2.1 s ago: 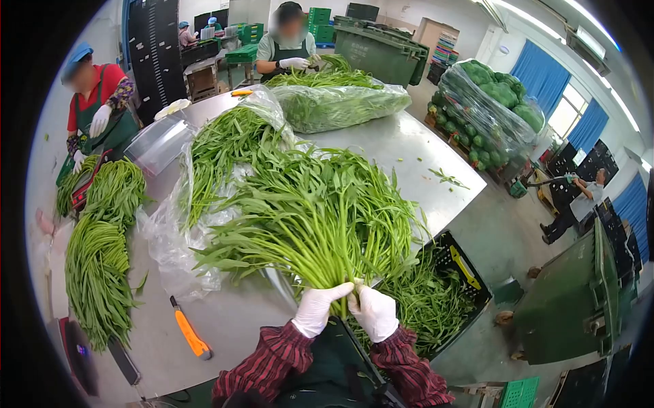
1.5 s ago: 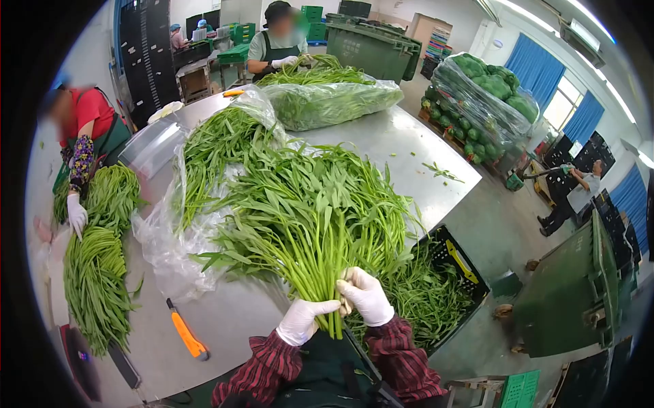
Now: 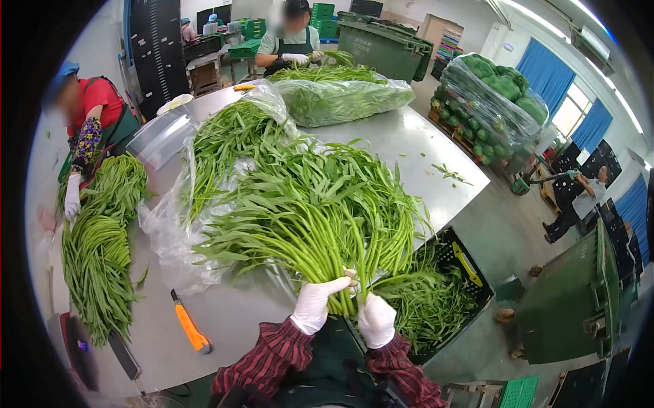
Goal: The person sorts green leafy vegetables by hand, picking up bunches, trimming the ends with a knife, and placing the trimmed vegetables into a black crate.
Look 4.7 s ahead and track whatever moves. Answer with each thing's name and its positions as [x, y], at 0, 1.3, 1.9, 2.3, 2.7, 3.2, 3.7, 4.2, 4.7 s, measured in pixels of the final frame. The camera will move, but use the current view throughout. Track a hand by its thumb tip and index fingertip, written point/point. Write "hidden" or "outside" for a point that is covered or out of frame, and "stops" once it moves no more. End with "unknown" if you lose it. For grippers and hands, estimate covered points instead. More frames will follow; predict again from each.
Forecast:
large bunch of water spinach: [296, 243] [309, 251] [268, 246] [268, 244] [278, 247] [297, 251] [300, 252] stops
left hand: [346, 283]/[347, 271] [339, 306]/[341, 297] [307, 292]/[308, 276] [302, 290]/[303, 272] [315, 290]/[314, 278] [332, 294]/[329, 276] [331, 299]/[332, 285] [335, 302]/[338, 286] [334, 302]/[333, 286]
right hand: [364, 301]/[362, 298] [401, 264]/[398, 272] [389, 228]/[395, 229] [437, 220]/[429, 218] [395, 255]/[385, 267] [337, 302]/[342, 300] [351, 284]/[344, 280] [350, 272]/[343, 279] [373, 281]/[375, 293]

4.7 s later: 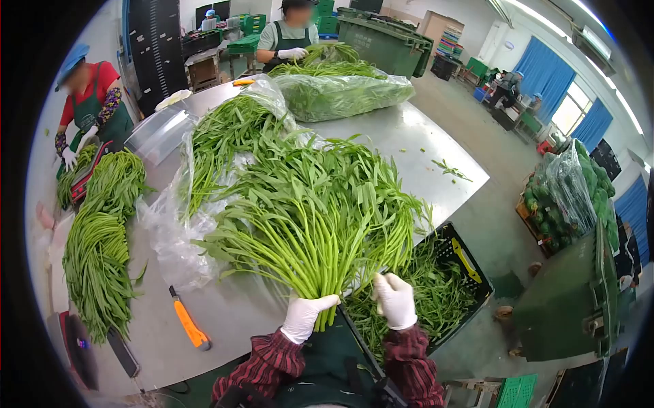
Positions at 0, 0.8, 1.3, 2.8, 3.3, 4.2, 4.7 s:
large bunch of water spinach: [301, 245] [302, 249] [301, 250] [296, 245] [290, 249] [236, 216] [213, 231]
left hand: [334, 298]/[332, 282] [332, 303]/[339, 293] [335, 307]/[339, 293] [330, 303]/[335, 285] [323, 298]/[325, 289] [305, 281]/[305, 269] [292, 289]/[291, 269]
right hand: [373, 277]/[375, 289] [344, 283]/[332, 271] [381, 271]/[382, 274] [319, 317]/[329, 297] [349, 262]/[345, 256] [351, 286]/[355, 275] [289, 320]/[304, 285]

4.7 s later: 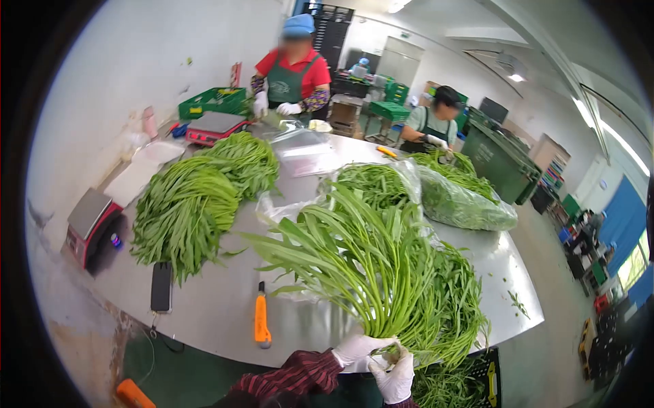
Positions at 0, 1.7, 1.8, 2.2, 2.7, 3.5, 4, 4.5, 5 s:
large bunch of water spinach: [353, 270] [231, 228] [214, 234] [238, 287] [352, 360] [368, 383] [419, 313] [306, 206] [202, 184]
orange utility knife: [262, 317] [262, 317] [262, 317] [291, 329] [445, 373] [450, 385] outside [422, 385] [320, 341]
left hand: [393, 341]/[396, 327] [271, 220]/[279, 200] [247, 197]/[249, 166] [273, 223]/[274, 209] [422, 342]/[429, 330] [442, 363]/[444, 359] [455, 254]/[453, 247] [285, 126]/[276, 122] [148, 127]/[145, 129]
right hand: [372, 362]/[400, 343] [340, 291]/[335, 289] [289, 296]/[298, 299] [282, 324]/[285, 323] [441, 370]/[452, 364] [450, 384]/[452, 386] outside [416, 384]/[421, 386] [311, 341]/[320, 341]

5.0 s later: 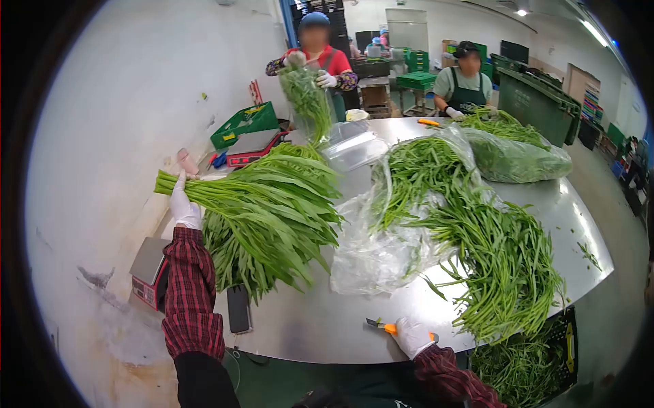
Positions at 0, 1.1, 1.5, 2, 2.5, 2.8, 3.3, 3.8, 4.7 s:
large bunch of water spinach: [255, 204] [181, 179] [228, 209] [222, 209] [244, 203] stops
small bunch of water spinach: hidden hidden hidden hidden hidden hidden hidden [538, 286] [537, 313]
left hand: [183, 171]/[181, 173] [220, 158]/[224, 154] [251, 184]/[256, 178] [248, 201]/[261, 192] [354, 288]/[363, 281] [439, 327]/[446, 319] [507, 338]/[517, 332] [519, 333]/[521, 332] [507, 354]/[509, 351]
right hand: [392, 331]/[401, 330] [352, 348]/[351, 344] [352, 339]/[352, 335] [348, 342]/[349, 337] [353, 350]/[357, 349] [435, 348]/[438, 349] [514, 338]/[511, 345] [510, 338]/[509, 341] [512, 348]/[512, 355]

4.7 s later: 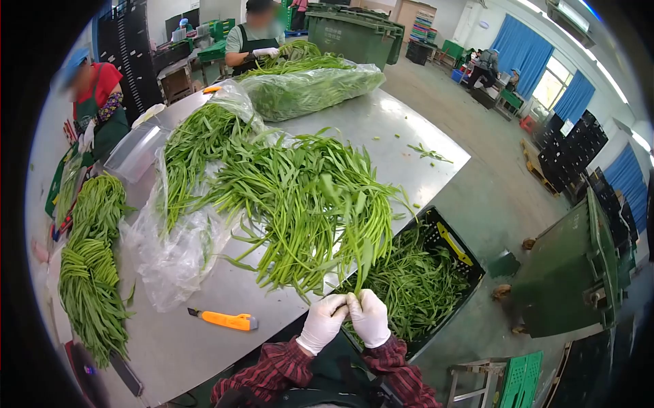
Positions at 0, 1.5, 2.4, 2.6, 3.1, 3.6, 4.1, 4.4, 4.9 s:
small bunch of water spinach: [363, 245] [287, 240] [324, 251] [334, 252] [338, 257] [333, 257] [347, 249] [330, 242] [374, 249]
left hand: [349, 304]/[351, 299] [303, 281]/[312, 278] [339, 299]/[346, 299] [344, 297]/[351, 303] [343, 300]/[354, 311] [337, 298]/[343, 309] [351, 289]/[361, 295] [342, 292]/[341, 291] [367, 312]/[368, 303]
right hand: [349, 295]/[356, 302] [363, 227]/[367, 242] [357, 272]/[349, 274] [366, 273]/[361, 279] [366, 272]/[342, 284] [388, 265]/[386, 276] [356, 284]/[368, 289] [364, 273]/[372, 280] [348, 288]/[355, 292]

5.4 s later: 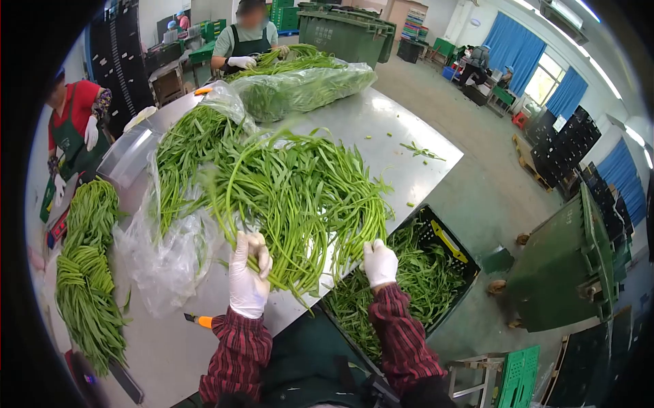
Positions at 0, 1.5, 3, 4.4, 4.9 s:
small bunch of water spinach: [230, 199] [287, 246] [312, 255] [306, 250] [299, 253]
left hand: [243, 236]/[255, 245] [324, 289]/[327, 289] [325, 296]/[332, 312] [328, 292]/[336, 294] [328, 295]/[334, 293]
right hand: [364, 242]/[371, 252] [342, 288]/[342, 298] [350, 275]/[353, 277] [338, 274]/[330, 269] [367, 257]/[358, 269]

